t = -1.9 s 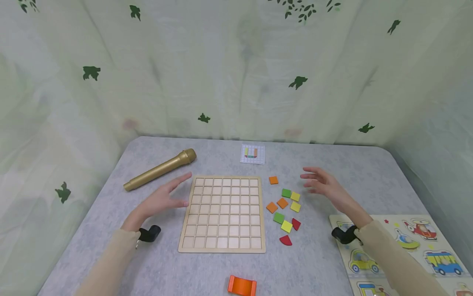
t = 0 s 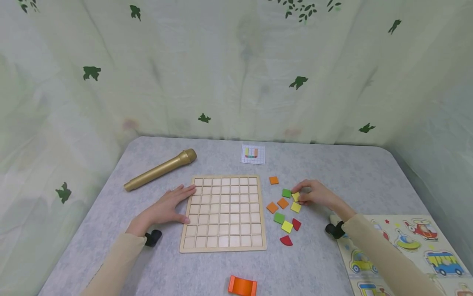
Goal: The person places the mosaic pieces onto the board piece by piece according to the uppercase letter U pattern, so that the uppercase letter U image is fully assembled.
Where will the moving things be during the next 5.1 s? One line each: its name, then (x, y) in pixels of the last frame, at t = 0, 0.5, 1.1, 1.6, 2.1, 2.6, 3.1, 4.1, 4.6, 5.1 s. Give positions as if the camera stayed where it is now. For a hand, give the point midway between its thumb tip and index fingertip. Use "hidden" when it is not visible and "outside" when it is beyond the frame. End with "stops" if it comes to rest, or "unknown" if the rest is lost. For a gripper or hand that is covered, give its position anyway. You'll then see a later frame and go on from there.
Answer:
yellow square tile: (296, 197) (295, 200) (295, 198) (295, 197) (271, 190) (243, 189) (222, 189) (207, 190) stops
right hand: (289, 195) (288, 198) (288, 197) (288, 194) (265, 187) (236, 185) (217, 185) (202, 187) (204, 186) (209, 185)

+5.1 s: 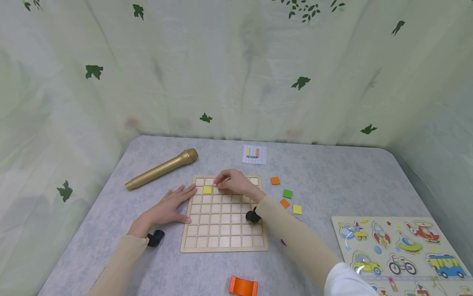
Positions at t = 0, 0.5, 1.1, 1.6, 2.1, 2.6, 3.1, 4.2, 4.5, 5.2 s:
yellow square tile: (297, 210) (297, 210) (297, 210) (297, 210) (297, 210) (297, 209) (295, 211) (298, 206) (289, 201) (257, 197)
right hand: (210, 185) (246, 178) (281, 183) (292, 189) (290, 201) (288, 207) (286, 209) (291, 202) (283, 198) (251, 193)

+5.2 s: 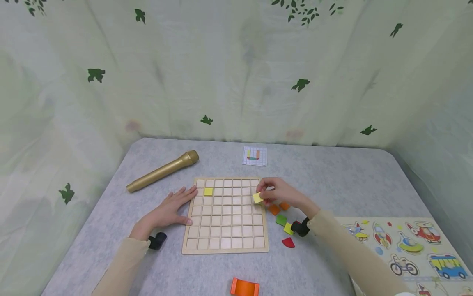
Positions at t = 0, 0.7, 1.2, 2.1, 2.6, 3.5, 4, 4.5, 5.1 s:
yellow square tile: (257, 198) (225, 199) (211, 199) stops
right hand: (251, 194) (219, 196) (205, 196) (202, 197) (215, 192) (259, 193) (276, 203) (282, 221) (281, 227)

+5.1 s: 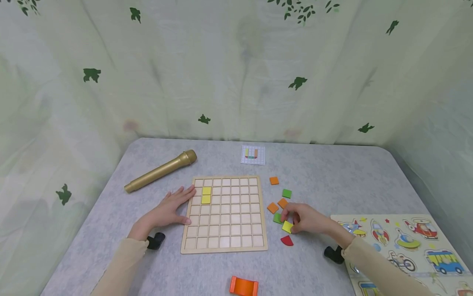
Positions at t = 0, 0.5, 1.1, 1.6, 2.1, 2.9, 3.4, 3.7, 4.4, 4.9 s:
yellow square tile: (287, 227) (288, 227) (284, 218) (271, 210) (262, 202) (226, 202) (211, 205) stops
right hand: (279, 226) (281, 226) (276, 214) (263, 207) (255, 198) (220, 198) (205, 201) (203, 202) (205, 200) (229, 191)

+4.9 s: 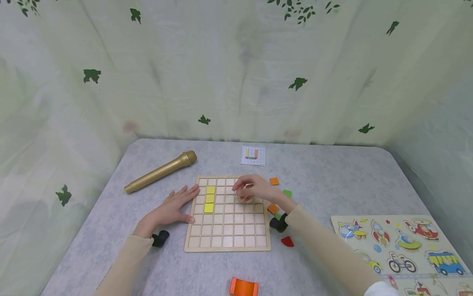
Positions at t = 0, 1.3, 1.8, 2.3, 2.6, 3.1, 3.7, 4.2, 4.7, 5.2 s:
red quarter-circle tile: (297, 225) (297, 225) (297, 225) (296, 225) (295, 225) (295, 225) (288, 215) (269, 209) (245, 210) (223, 213)
right hand: (229, 192) (292, 201) (289, 220) (287, 223) (285, 224) (286, 225) (280, 215) (261, 208) (237, 209) (216, 211)

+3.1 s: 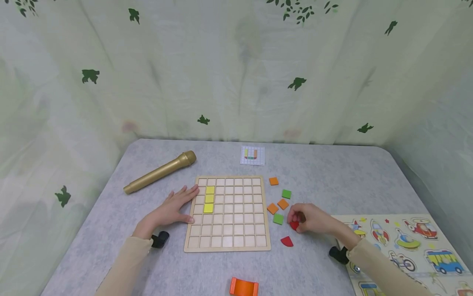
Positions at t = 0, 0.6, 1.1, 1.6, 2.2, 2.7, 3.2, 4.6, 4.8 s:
red quarter-circle tile: (294, 224) (287, 215) (268, 209) (245, 210) (222, 213) (208, 219) stops
right hand: (285, 225) (279, 215) (260, 208) (237, 209) (215, 211) (202, 217) (201, 216) (258, 197) (266, 198)

